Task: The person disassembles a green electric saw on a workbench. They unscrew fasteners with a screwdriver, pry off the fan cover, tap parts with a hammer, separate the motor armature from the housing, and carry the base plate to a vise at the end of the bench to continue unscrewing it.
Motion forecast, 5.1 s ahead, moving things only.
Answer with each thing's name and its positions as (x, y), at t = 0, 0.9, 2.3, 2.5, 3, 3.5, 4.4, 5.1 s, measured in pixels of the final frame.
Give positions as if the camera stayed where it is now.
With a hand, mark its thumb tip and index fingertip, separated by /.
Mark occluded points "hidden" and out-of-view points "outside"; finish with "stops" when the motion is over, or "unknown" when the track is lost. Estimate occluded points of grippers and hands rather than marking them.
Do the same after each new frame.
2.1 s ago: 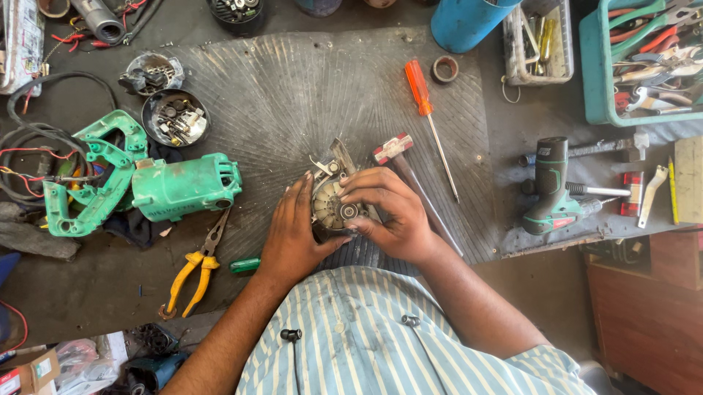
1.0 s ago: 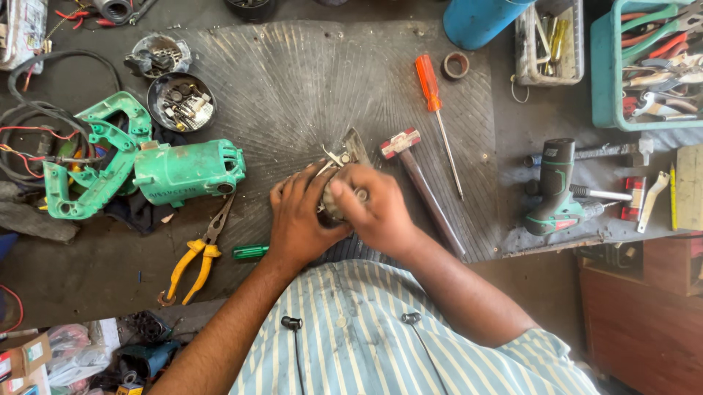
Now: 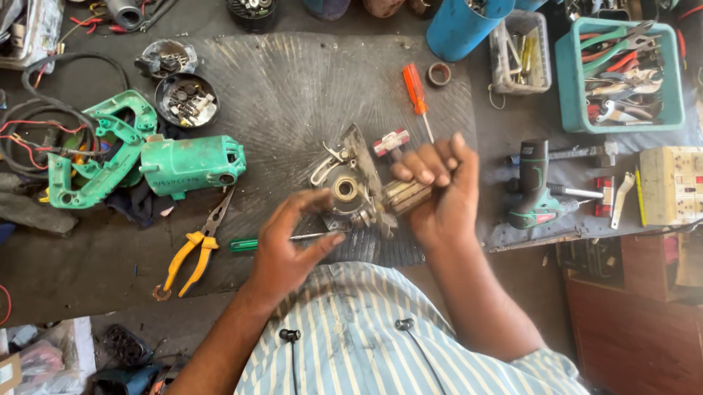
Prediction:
motor armature with fan: (404, 195) (396, 235) (382, 237) (360, 237) (253, 256) (254, 197) (269, 189) (269, 189)
metal saw gear housing with base plate: (346, 187) (346, 187) (346, 187) (346, 187) (346, 187) (355, 179) (363, 230) (265, 290)
black guard cover with green label: hidden hidden hidden hidden hidden hidden (375, 222) (250, 286)
left hand: (345, 240)/(328, 194) (374, 277)/(369, 256) (372, 273)/(363, 255) (344, 266)/(336, 252) (279, 257)/(266, 233) (247, 220)/(235, 207) (284, 235)/(262, 195) (192, 380)/(178, 375)
right hand: (464, 135)/(457, 167) (464, 202)/(457, 228) (460, 198)/(442, 215) (438, 212)/(397, 204) (397, 210)/(407, 188) (393, 196)/(394, 188) (398, 217)/(371, 211) (306, 316)/(285, 339)

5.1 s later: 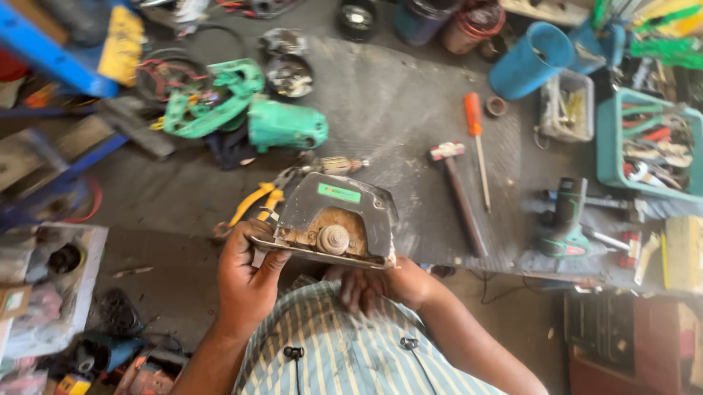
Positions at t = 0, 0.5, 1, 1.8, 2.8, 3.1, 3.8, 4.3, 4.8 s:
metal saw gear housing with base plate: (327, 230) (147, 370) (1, 368) outside outside outside outside outside outside
black guard cover with green label: (338, 201) (184, 312) (59, 302) (13, 247) outside outside outside outside outside
left hand: (288, 251)/(275, 247) outside outside outside outside outside outside outside outside
right hand: (371, 247)/(342, 270) outside/(165, 315) outside outside outside outside outside outside outside

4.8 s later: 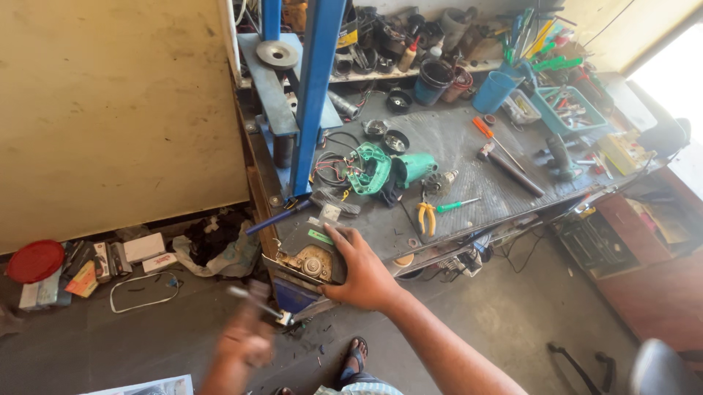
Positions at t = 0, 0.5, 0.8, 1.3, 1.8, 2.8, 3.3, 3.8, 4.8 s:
metal saw gear housing with base plate: (308, 262) (306, 262) (307, 261) (307, 257) (307, 257) (320, 253) stops
metal vise handle: (258, 304) (310, 326) (245, 303) (244, 296) (266, 305) (322, 318) hidden hidden hidden
left hand: (274, 338)/(270, 283) (307, 342)/(311, 335) (243, 308)/(242, 306) (266, 304)/(261, 303) (246, 275)/(259, 277) (378, 317)/(378, 314) (353, 280)/(369, 280) (283, 209)/(293, 218) (373, 281)/(374, 269)
right hand: (324, 291)/(329, 222) (324, 288)/(327, 220) (325, 286)/(327, 218) (326, 284)/(328, 216) (329, 281)/(331, 215) (383, 235)/(380, 193) (382, 222)/(368, 175) (383, 216)/(369, 172) (371, 226)/(356, 183)

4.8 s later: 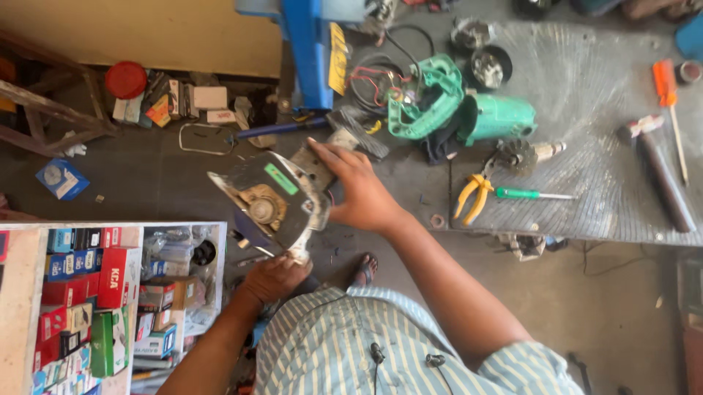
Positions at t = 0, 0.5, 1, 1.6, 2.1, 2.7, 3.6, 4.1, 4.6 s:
metal saw gear housing with base plate: (266, 208) (266, 208) (266, 208) (266, 208) (243, 204) (243, 209) hidden hidden (339, 176)
black guard cover with green label: (278, 182) (278, 182) (278, 182) (278, 182) (255, 182) (246, 184) hidden hidden (350, 166)
metal vise handle: hidden (251, 252) (234, 246) (241, 243) stops
left hand: (312, 269)/(323, 255) (275, 269)/(268, 244) (267, 223)/(277, 209) (144, 185)/(150, 167) (194, 184)/(203, 145) (205, 191)/(211, 144) unknown
right hand: (317, 211)/(314, 141) (273, 279)/(277, 264) (230, 218)/(236, 206) (260, 251)/(279, 240) (205, 199)/(222, 166) (260, 274)/(274, 249) outside outside outside

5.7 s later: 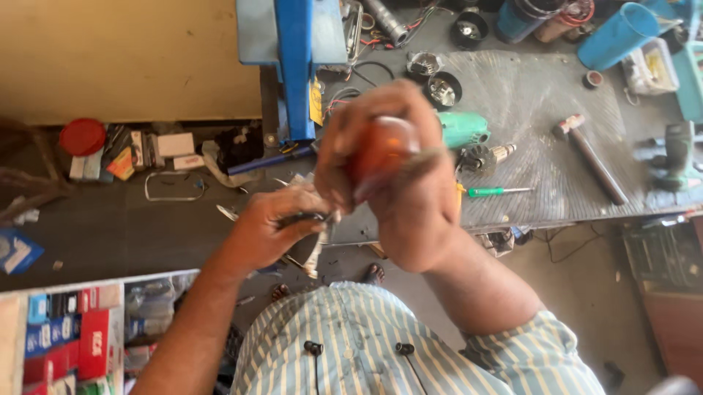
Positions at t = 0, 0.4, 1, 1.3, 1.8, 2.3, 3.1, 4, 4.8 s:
metal saw gear housing with base plate: (288, 233) (272, 235) (282, 235) stops
black guard cover with green label: (299, 244) (284, 242) (291, 243) stops
orange-handled screwdriver: (376, 159) (353, 172) (343, 210) (363, 215) (352, 277) (360, 234) (370, 172) (351, 208) (287, 221)
left hand: (327, 226)/(331, 210) (287, 226)/(287, 211) (291, 228)/(295, 211) (294, 227)/(301, 210) (294, 227)/(298, 220) (285, 209)/(297, 201) (287, 245)/(303, 226) (302, 237)/(289, 222) (324, 228)/(323, 216)
right hand: (440, 169)/(356, 146) (222, 190)/(232, 154) (171, 228)/(208, 188) (231, 204)/(261, 236) (215, 223)/(211, 247) (199, 167)/(210, 204) (301, 102)/(247, 176) (252, 247)/(288, 222) (321, 224)/(315, 202)

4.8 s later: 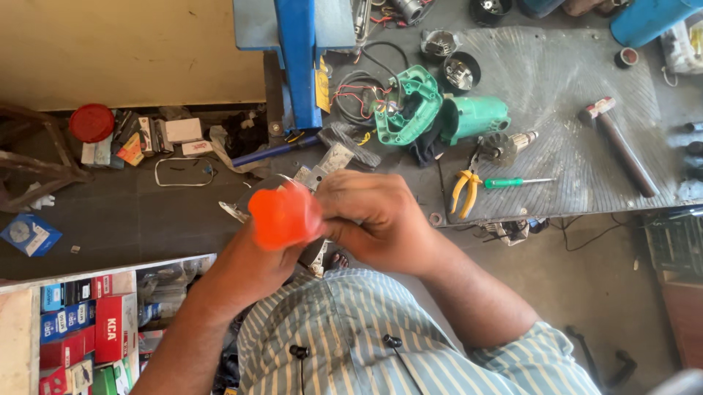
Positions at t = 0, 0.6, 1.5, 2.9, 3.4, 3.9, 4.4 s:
black guard cover with green label: (287, 247) (287, 247) (287, 247) (348, 104) (373, 120) stops
orange-handled screwdriver: (288, 217) (310, 243) (349, 234) (402, 160) (384, 191) (252, 223) (210, 230)
left hand: (320, 237)/(318, 224) (304, 224)/(306, 210) (207, 168)/(222, 161) (367, 142)/(366, 145) (414, 191)/(426, 194) (236, 237)/(249, 184) (214, 231)/(190, 204)
right hand: (311, 239)/(305, 216) (324, 227)/(312, 213) (294, 274)/(324, 218) (399, 193)/(401, 179) (421, 192)/(402, 177) (428, 215)/(399, 204) (473, 53)/(472, 33)

